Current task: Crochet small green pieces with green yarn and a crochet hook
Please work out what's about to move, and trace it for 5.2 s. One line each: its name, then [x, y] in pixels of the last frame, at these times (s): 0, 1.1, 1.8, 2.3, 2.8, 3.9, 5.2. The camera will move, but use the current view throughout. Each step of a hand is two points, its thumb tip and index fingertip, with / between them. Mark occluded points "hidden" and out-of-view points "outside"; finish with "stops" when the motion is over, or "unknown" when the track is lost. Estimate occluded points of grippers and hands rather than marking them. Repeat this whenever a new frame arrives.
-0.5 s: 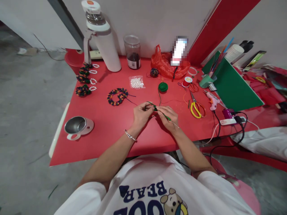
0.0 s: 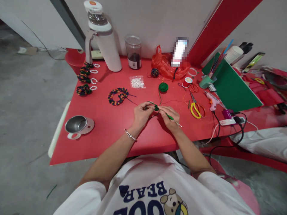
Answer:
green-handled crochet hook: [169, 116] [170, 115] [174, 114] [174, 114] [170, 113] [166, 118] [170, 120]
right hand: [162, 112]/[158, 109] [162, 111]/[158, 108] [167, 111]/[161, 112] [166, 110]/[161, 112] [163, 109]/[158, 109] [159, 114]/[154, 111] [162, 119]/[157, 115]

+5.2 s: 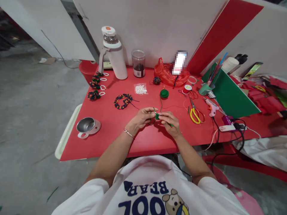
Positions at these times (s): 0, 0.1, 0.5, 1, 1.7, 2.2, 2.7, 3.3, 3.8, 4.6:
left hand: [158, 115]/[157, 110] [158, 115]/[157, 110] [159, 113]/[158, 108] [159, 116]/[157, 105] [158, 115]/[158, 106] [158, 116]/[158, 105] [156, 115]/[158, 106] [156, 116]/[159, 110] [160, 116]/[160, 108] [158, 114]/[158, 104]
right hand: [162, 122]/[158, 118] [163, 122]/[158, 118] [160, 122]/[158, 117] [160, 122]/[158, 118] [159, 122]/[156, 118] [159, 122]/[156, 118] [160, 123]/[156, 120] [166, 120]/[162, 121] [164, 122]/[160, 119] [165, 115]/[161, 113]

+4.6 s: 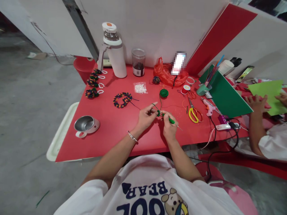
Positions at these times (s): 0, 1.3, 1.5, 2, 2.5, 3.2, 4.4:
green-handled crochet hook: [170, 119] [172, 119] [172, 119] [173, 119] [174, 118] [177, 120] [175, 121]
small green crocheted piece: [158, 113] [159, 114] [159, 113] [160, 113] [159, 115] [158, 118] [159, 121]
left hand: [159, 113]/[158, 103] [160, 113]/[159, 102] [159, 113]/[158, 102] [161, 113]/[159, 104] [160, 113]/[159, 104] [159, 116]/[161, 107] [162, 120]/[163, 111]
right hand: [166, 114]/[161, 112] [168, 114]/[164, 113] [168, 114]/[164, 113] [169, 114]/[165, 113] [171, 115]/[168, 114] [170, 119]/[167, 117] [171, 119]/[168, 118]

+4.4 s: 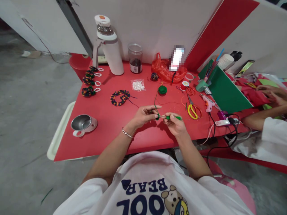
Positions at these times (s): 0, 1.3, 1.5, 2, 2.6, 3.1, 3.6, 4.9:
left hand: [160, 117]/[161, 108] [161, 115]/[160, 104] [160, 113]/[160, 105] [161, 114]/[160, 103] [162, 115]/[157, 99] [160, 113]/[158, 101] [157, 112]/[160, 103] [160, 114]/[158, 98]

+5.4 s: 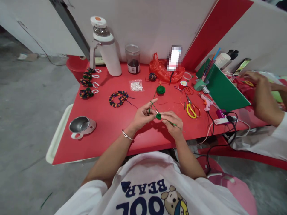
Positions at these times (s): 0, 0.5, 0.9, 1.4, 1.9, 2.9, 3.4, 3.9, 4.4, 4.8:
green-handled crochet hook: [170, 122] [171, 121] [171, 119] [171, 119] [171, 117] [170, 117] [169, 117] stops
left hand: [160, 117]/[157, 99] [161, 118]/[154, 96] [161, 121]/[152, 98] [162, 118]/[153, 97] [162, 118]/[151, 96] [162, 116]/[152, 98] [161, 114]/[149, 95] stops
right hand: [162, 119]/[160, 118] [163, 118]/[161, 116] [162, 118]/[160, 116] [162, 116]/[160, 114] [163, 114]/[161, 113] stops

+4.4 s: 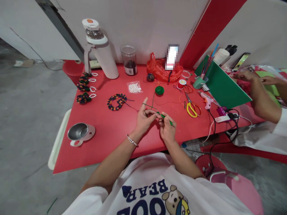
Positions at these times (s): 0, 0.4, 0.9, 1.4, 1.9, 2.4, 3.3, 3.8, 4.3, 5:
green-handled crochet hook: [167, 120] [168, 120] [170, 120] [170, 120] [170, 122] [173, 124] [176, 125] [177, 119] [179, 119] [166, 118]
small green crocheted piece: [158, 115] [158, 114] [161, 117] [160, 117] [159, 120] [157, 124] [158, 122] [159, 119] [158, 118] [156, 115]
left hand: [159, 114]/[147, 97] [159, 115]/[148, 98] [161, 117]/[151, 98] [161, 117]/[150, 98] [160, 119]/[154, 101] [159, 124]/[160, 106] [160, 122]/[161, 113] [161, 121]/[160, 110] [160, 120]/[159, 111] [158, 118]/[159, 113]
right hand: [165, 115]/[161, 114] [165, 115]/[161, 113] [168, 115]/[163, 115] [168, 115]/[164, 114] [170, 119]/[166, 117] [170, 124]/[166, 120] [175, 124]/[170, 122] [178, 114]/[173, 115] [180, 115]/[174, 115] [159, 118]/[159, 114]

